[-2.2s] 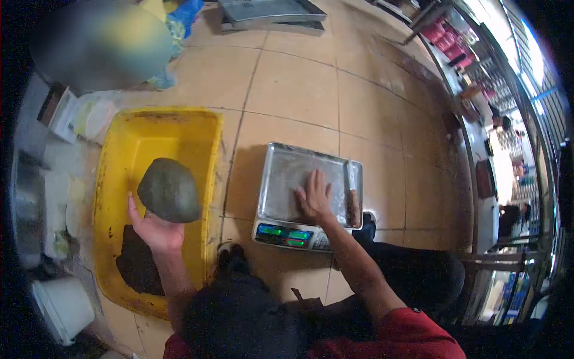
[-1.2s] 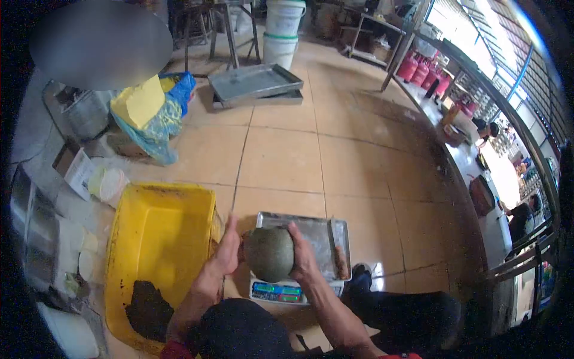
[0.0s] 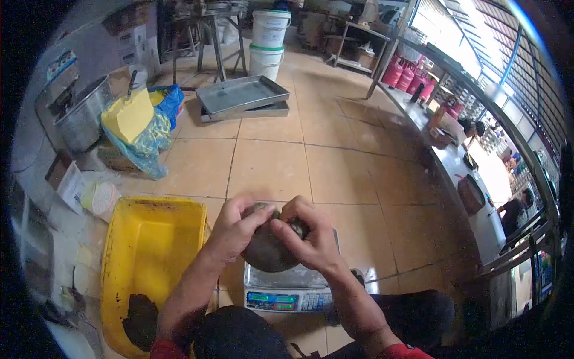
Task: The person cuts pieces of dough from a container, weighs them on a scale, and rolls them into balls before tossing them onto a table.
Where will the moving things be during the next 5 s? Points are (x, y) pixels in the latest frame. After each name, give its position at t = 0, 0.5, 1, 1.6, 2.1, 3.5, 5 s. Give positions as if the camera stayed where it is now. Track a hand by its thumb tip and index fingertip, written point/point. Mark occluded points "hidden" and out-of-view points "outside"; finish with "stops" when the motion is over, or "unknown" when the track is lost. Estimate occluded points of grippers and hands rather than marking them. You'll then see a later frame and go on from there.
dark green dough ball: (271, 242) (280, 269) (286, 257) (287, 258) (316, 258) hidden hidden
knife with wooden handle: (329, 256) (329, 256) (329, 256) (329, 256) (329, 256) (316, 253) (156, 278)
left hand: (269, 200)/(273, 211) (313, 261)/(315, 225) (234, 212)/(244, 206) (270, 244)/(281, 252) (287, 215)/(294, 222) (135, 322)/(133, 319) (154, 307)/(134, 298)
right hand: (272, 226)/(284, 213) (290, 213)/(308, 186) (280, 247)/(290, 235) (280, 256)/(291, 254) (332, 247)/(325, 236) (316, 263)/(323, 260) (175, 289)/(167, 278)

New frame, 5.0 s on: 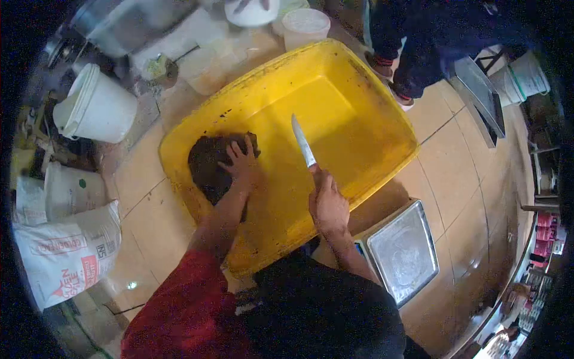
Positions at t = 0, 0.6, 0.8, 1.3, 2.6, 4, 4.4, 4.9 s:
dark green dough portion: hidden (240, 164) (233, 177) (211, 143) (406, 257) (406, 257) (406, 257) (401, 246)
knife with wooden handle: (309, 159) (298, 162) (289, 175) (233, 189) (438, 266) (426, 264) (434, 271) (421, 284)
left hand: (255, 163)/(244, 137) (236, 162)/(240, 154) (220, 180)/(226, 165) (187, 156)/(199, 123) (423, 232)/(430, 206) (372, 169)/(369, 142) (339, 172)/(343, 152) (398, 274)/(403, 273)
right hand: (318, 191)/(322, 173) (311, 188)/(313, 174) (308, 189)/(302, 176) (244, 199)/(237, 194) (431, 287)/(435, 276) (415, 285)/(421, 271) (421, 283)/(428, 277) (405, 286)/(406, 285)

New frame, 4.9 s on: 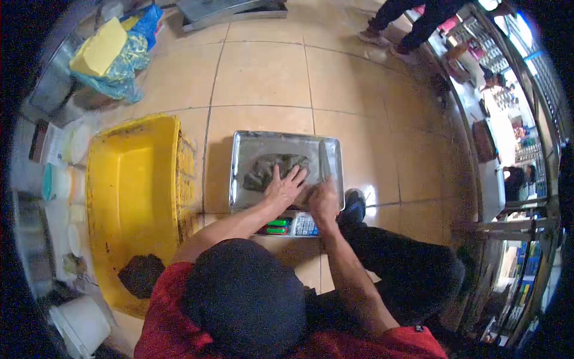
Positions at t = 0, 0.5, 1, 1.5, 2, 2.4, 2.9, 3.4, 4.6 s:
dark green dough portion: (274, 171) (211, 120) (203, 184) (168, 182) (123, 239) (134, 232) (132, 239) (156, 202) (238, 198)
left hand: (293, 193)/(298, 186) (179, 129)/(174, 113) (161, 172)/(190, 150) (121, 176)/(143, 159) (100, 252)/(103, 235) (106, 244)/(111, 227) (103, 248)/(111, 231) (118, 197)/(133, 182) (220, 176)/(231, 160)
right hand: (315, 190)/(315, 188) (261, 177)/(263, 163) (171, 166)/(186, 142) (131, 161)/(145, 160) (164, 220)/(180, 199) (173, 182)/(183, 169) (183, 205)/(186, 193) (274, 171)/(292, 155) (237, 157)/(232, 163)

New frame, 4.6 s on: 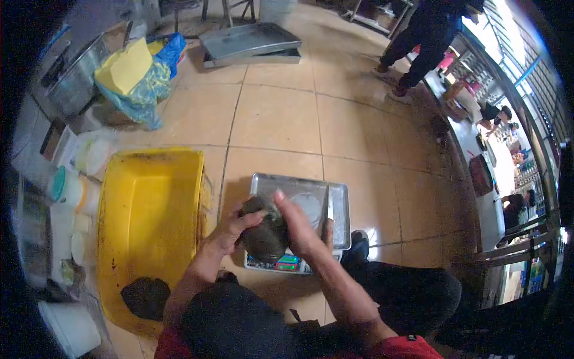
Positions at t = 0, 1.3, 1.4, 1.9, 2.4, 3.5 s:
dark green dough portion: (265, 231) (290, 218) (293, 218) (277, 208) (277, 215) hidden
left hand: (253, 210)/(259, 197) (305, 205)/(299, 173) (318, 239)/(319, 185) (298, 269)/(293, 251) (260, 205)/(267, 205) (234, 180)/(247, 181)
right hand: (273, 194)/(263, 200) (290, 201)/(297, 205) (291, 198)/(298, 202) (313, 151)/(314, 153) (272, 195)/(278, 198) unknown

